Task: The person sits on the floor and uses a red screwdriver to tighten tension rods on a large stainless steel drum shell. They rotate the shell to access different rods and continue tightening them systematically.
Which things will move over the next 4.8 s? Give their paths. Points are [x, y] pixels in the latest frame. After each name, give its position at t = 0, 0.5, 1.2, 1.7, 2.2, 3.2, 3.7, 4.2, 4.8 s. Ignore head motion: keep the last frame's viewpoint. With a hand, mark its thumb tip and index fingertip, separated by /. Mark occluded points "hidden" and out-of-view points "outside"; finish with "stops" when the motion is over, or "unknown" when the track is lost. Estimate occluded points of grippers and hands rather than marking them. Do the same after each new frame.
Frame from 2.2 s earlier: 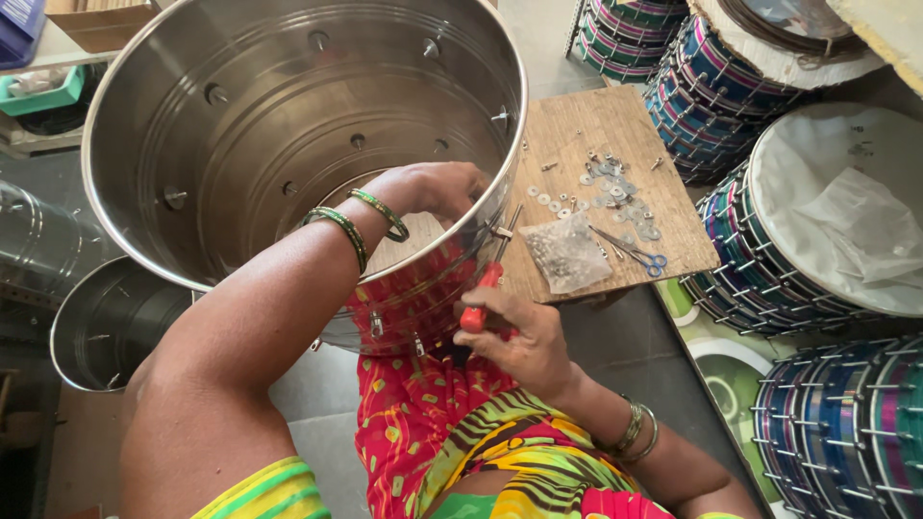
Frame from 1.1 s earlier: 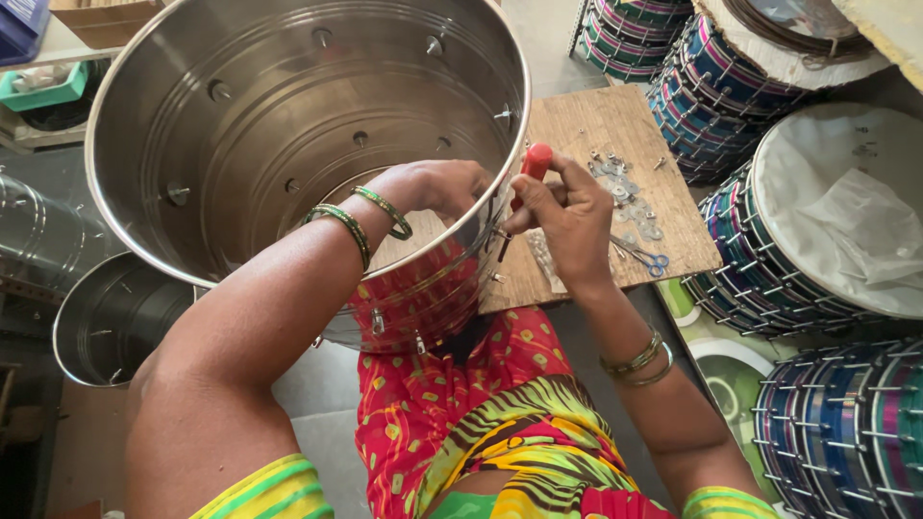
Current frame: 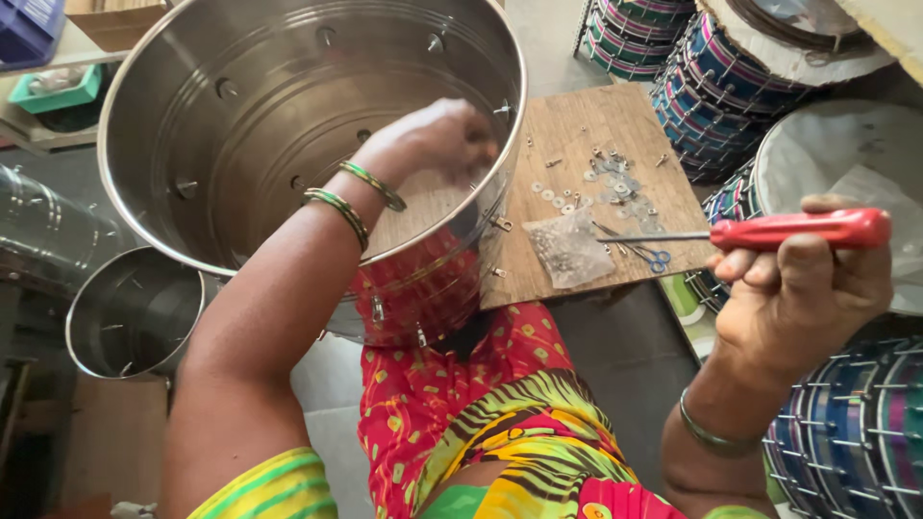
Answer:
large stainless steel drum shell: [325, 156] [330, 150] [344, 184] [327, 185] [331, 177] [325, 180] stops
red-handled screwdriver: [743, 234] [703, 241] [658, 213] [634, 265] [577, 286] [529, 297] [514, 194] [539, 181] [515, 270]
left hand: [492, 152]/[486, 160] [524, 118]/[506, 104] [484, 247]/[444, 252] [463, 189]/[453, 192] [506, 209]/[499, 214] [492, 217]/[495, 215] stops
right hand: [805, 230]/[802, 216] [733, 233]/[737, 224] [680, 220]/[693, 205] [658, 280]/[674, 264] [595, 315]/[608, 302] [535, 348]/[545, 324] [512, 205]/[533, 152] [557, 141]/[565, 114] [505, 318]/[520, 286]

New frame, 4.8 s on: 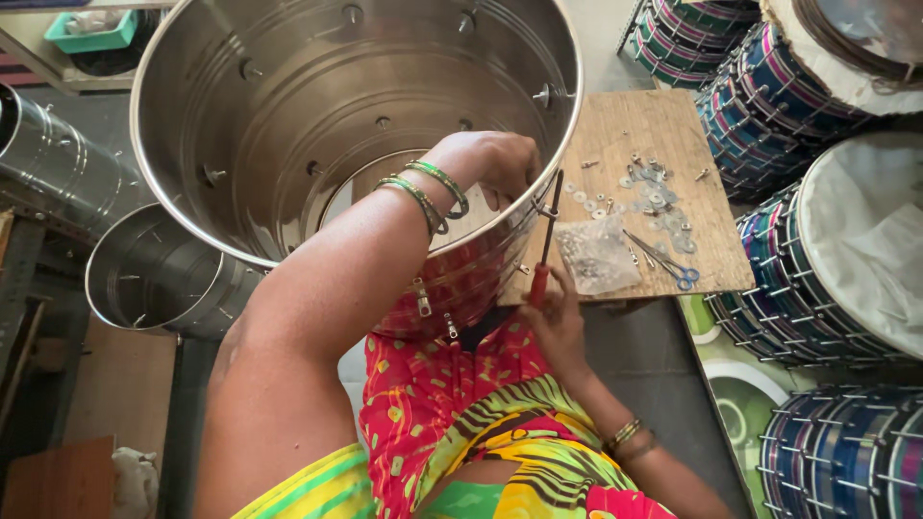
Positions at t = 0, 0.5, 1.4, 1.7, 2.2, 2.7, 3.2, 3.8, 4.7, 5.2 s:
large stainless steel drum shell: [363, 144] [365, 141] [373, 141] [373, 140] [371, 143] [369, 144] [369, 143] [381, 138] [425, 133] [405, 162]
red-handled screwdriver: [544, 259] [534, 258] [583, 177] [574, 204] [563, 228] [547, 246] [541, 249] [564, 283] [602, 296] [642, 285]
left hand: [527, 206]/[529, 204] [527, 205]/[531, 200] [532, 206]/[534, 205] [533, 207]/[532, 209] [533, 210]/[535, 212] [529, 211]/[529, 212] [531, 207]/[530, 208] [622, 113]/[575, 92] [572, 208]/[527, 176] [455, 255]/[392, 248]
right hand: [528, 306]/[546, 276] [497, 328]/[505, 309] [627, 105]/[618, 113] [606, 177]/[591, 180] [569, 224]/[565, 215] [550, 259]/[534, 261] [528, 274]/[520, 278] [553, 314]/[555, 314] [582, 327]/[577, 329] [645, 331]/[643, 315]

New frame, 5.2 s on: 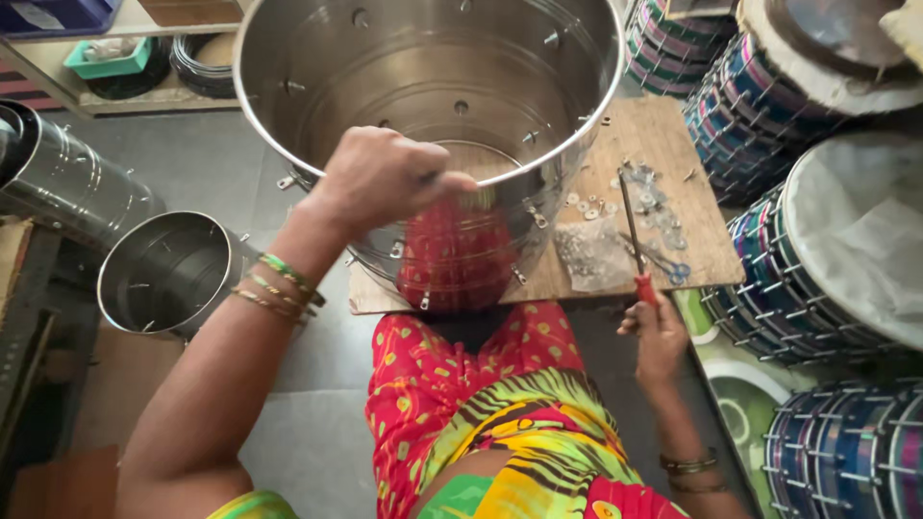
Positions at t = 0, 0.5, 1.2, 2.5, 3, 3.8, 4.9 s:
large stainless steel drum shell: [433, 108] [424, 132] [425, 153] [403, 121] [394, 107] [390, 105] [387, 116]
red-handled screwdriver: [639, 259] [655, 254] [637, 247] [645, 259] [586, 216] [537, 174] [505, 273]
left hand: [475, 187]/[417, 186] [395, 218]/[339, 186] [401, 249]/[404, 259] [367, 252]/[372, 274] [453, 121]/[418, 118] [492, 214]/[499, 220] [496, 220]/[489, 224]
right hand: [642, 302]/[640, 289] [669, 291]/[680, 271] [675, 282]/[690, 275] [694, 270]/[747, 244] [606, 225]/[647, 187] [542, 182]/[552, 139] [485, 312]/[510, 283]

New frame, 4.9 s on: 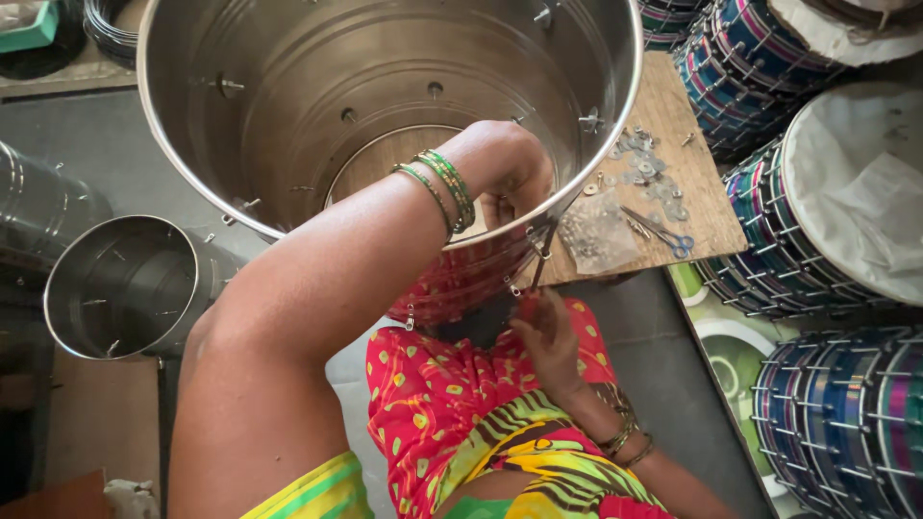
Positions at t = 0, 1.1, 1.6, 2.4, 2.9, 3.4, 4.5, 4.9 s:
red-handled screwdriver: [535, 281] [487, 301] [622, 201] [526, 284] [488, 313] [502, 270] [590, 193] [585, 214]
right hand: [518, 324]/[542, 292] [470, 325]/[469, 295] [639, 177]/[694, 133] [503, 328]/[516, 292] [481, 349]/[488, 323] [495, 295]/[507, 255] [593, 213]/[606, 155] [613, 199]/[634, 164]

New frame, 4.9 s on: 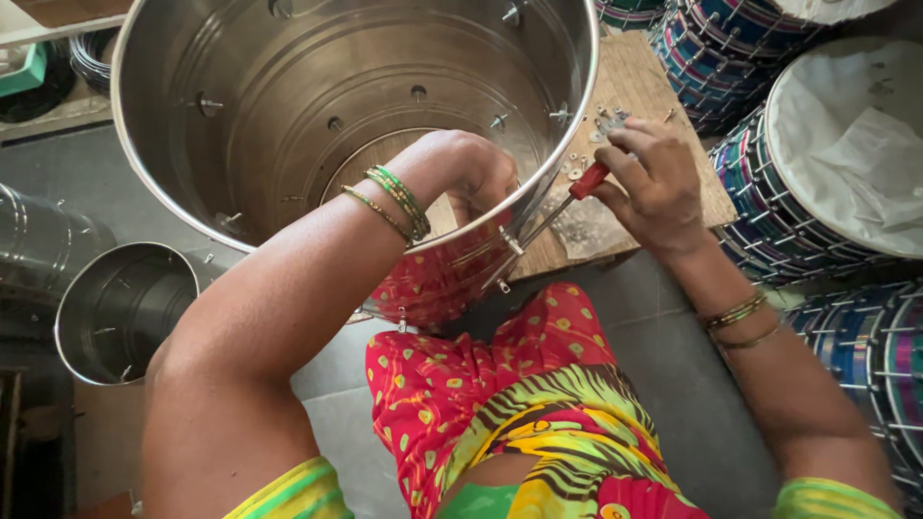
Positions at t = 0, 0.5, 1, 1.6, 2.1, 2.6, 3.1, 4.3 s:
red-handled screwdriver: [560, 208] [536, 252] [482, 306] [477, 261] [516, 249] [504, 255] [538, 233] [518, 257]
right hand: [587, 189]/[601, 153] [536, 256]/[542, 242] [468, 327]/[454, 344] [503, 277]/[496, 242] [465, 278]/[456, 273] [493, 259]/[507, 235] [556, 206]/[574, 179] [519, 270]/[528, 254]

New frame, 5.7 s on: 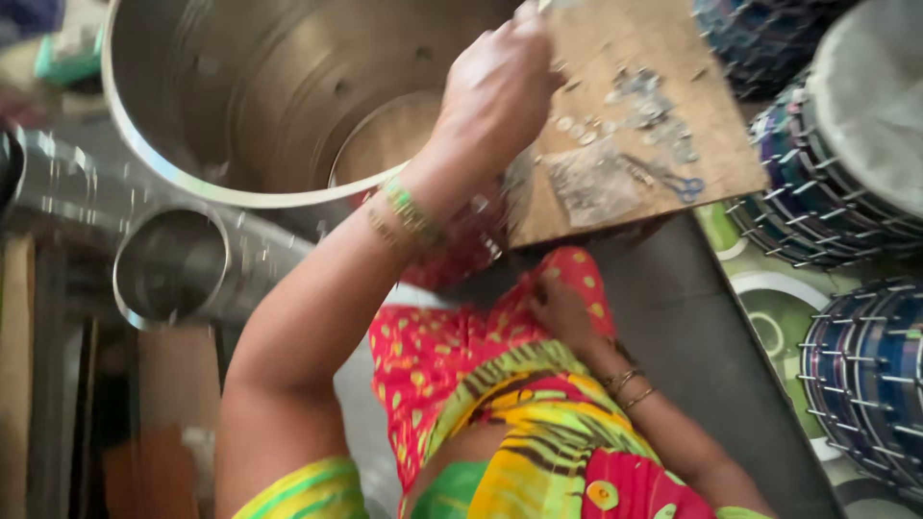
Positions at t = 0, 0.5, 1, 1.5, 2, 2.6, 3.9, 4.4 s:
large stainless steel drum shell: [339, 101] [340, 147] [342, 193] [347, 182] [317, 137] [308, 111] [305, 127] [311, 121]
red-handled screwdriver: hidden [596, 239] [588, 239] [613, 189] [675, 183] [557, 168] [507, 254] [461, 290]
right hand: [529, 300]/[539, 288] [558, 278]/[563, 274] [564, 276]/[567, 267] [651, 228]/[652, 222] [749, 182]/[771, 165] [590, 158]/[631, 105] [483, 313]/[506, 271] [433, 373]/[428, 344]

